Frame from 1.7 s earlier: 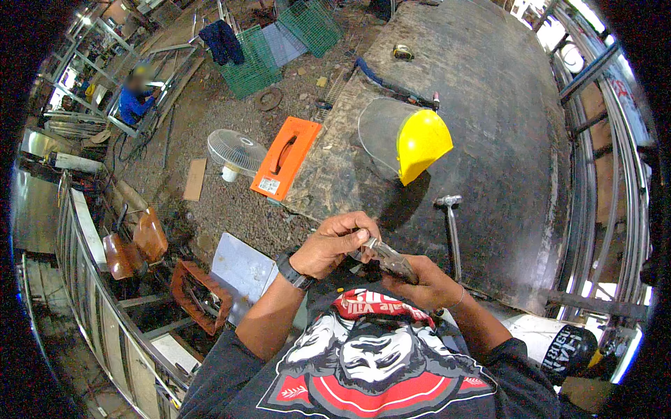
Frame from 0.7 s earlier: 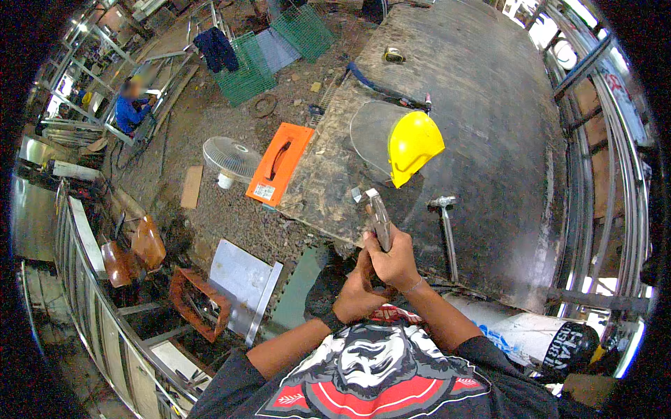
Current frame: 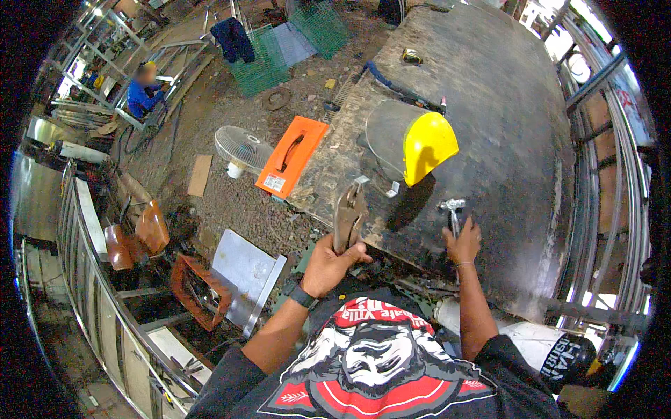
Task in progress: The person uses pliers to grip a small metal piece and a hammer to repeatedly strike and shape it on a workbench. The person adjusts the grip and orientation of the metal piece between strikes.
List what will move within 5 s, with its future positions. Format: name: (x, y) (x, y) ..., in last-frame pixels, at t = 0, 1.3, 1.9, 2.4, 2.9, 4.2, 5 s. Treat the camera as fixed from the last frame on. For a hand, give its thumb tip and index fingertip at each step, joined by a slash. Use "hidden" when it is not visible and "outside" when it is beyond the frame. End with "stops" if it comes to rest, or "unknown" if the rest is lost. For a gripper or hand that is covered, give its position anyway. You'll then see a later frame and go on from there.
metal locking pliers: (349, 217) (358, 246) (350, 241) (348, 240) (350, 235) (319, 248) (358, 231)
steel ball-peen hammer: (455, 223) (460, 131) (442, 143) (452, 119) (439, 129) (432, 224) (434, 233)
small bent metal strip: (379, 186) (390, 230) (382, 222) (381, 220) (383, 218) (343, 233) (375, 209)
left hand: (361, 243)/(359, 245) (370, 272)/(363, 276) (368, 269)/(362, 272) (367, 268)/(361, 272) (372, 266)/(365, 269) (341, 263)/(339, 272) (355, 262)/(363, 240)
right hand: (442, 231)/(462, 219) (474, 183)/(475, 142) (460, 190)/(458, 146) (462, 180)/(462, 135) (459, 174)/(458, 133) (437, 239)/(441, 233) (379, 211)/(375, 214)

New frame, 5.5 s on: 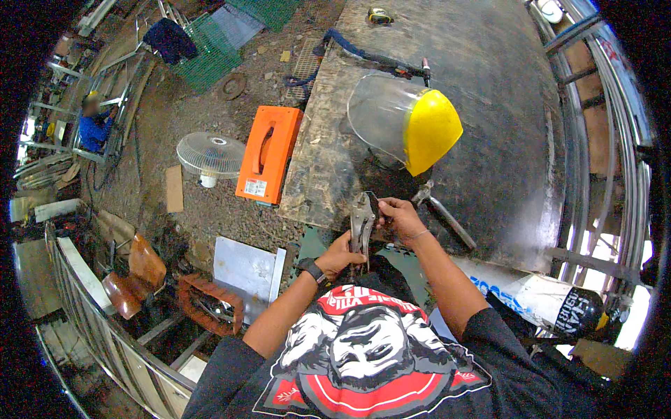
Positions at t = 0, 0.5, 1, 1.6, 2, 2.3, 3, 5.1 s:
metal locking pliers: (362, 224) (361, 227) (353, 220) (354, 216) (356, 217) (351, 220) (344, 211) (357, 206)
small bent metal strip: (375, 199) (376, 202) (362, 191) (360, 188) (361, 187) (362, 184) (367, 187) (300, 213)
left hand: (366, 258)/(367, 236) (364, 264)/(361, 252) (367, 242)/(366, 240) (369, 238)/(364, 236) (371, 238)/(367, 235) (359, 234)/(352, 237) (362, 226)/(341, 230) (292, 223)/(281, 214)
right hand: (380, 202)/(376, 203) (378, 203)/(373, 206) (374, 213)/(386, 196) (364, 252)/(366, 240) (367, 245)/(371, 235) (387, 238)/(388, 226) (375, 189)/(376, 183) (320, 218)/(312, 206)

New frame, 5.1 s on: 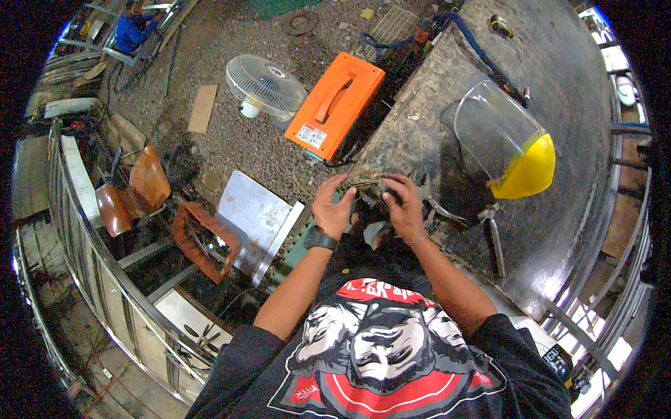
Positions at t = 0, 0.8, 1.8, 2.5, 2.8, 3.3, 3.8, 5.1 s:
metal locking pliers: (435, 206) (435, 206) (435, 206) (435, 206) (435, 206) (435, 206) (435, 206) (495, 234)
small bent metal strip: (366, 184) (367, 184) (369, 183) (367, 184) (365, 185) (367, 184) (369, 183) (471, 232)
left hand: (352, 191)/(343, 177) (353, 187)/(347, 174) (352, 187)/(346, 174) (349, 188)/(342, 174) (346, 190)/(340, 176) (345, 191)/(338, 178) (346, 192)/(341, 180) (468, 242)/(468, 239)
right hand: (385, 198)/(384, 183) (386, 193)/(386, 180) (385, 191)/(385, 179) (381, 198)/(391, 181) (379, 197)/(387, 185) (380, 197)/(386, 185) (381, 197)/(387, 185) (494, 280)/(473, 246)

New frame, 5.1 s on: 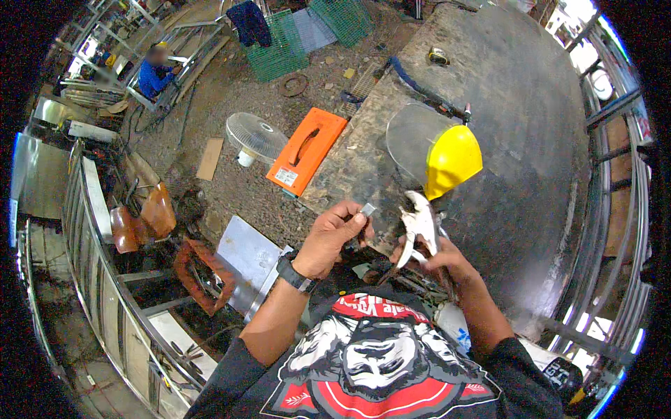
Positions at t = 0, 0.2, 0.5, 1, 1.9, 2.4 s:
metal locking pliers: (419, 226) (437, 251) (429, 270) (429, 274) stops
small bent metal strip: (367, 211) (398, 224) (417, 240) (420, 249) (419, 253) (415, 253)
left hand: (362, 218)/(369, 219) (389, 233)/(395, 226) (414, 250)/(419, 239) (412, 260)/(417, 253) (410, 266)/(418, 255) (422, 273)/(415, 260)
right hand: (423, 268)/(400, 241) (427, 294)/(413, 260) (424, 297)/(417, 270) (428, 300)/(425, 265) (424, 297)/(423, 266) (428, 290)/(425, 259)

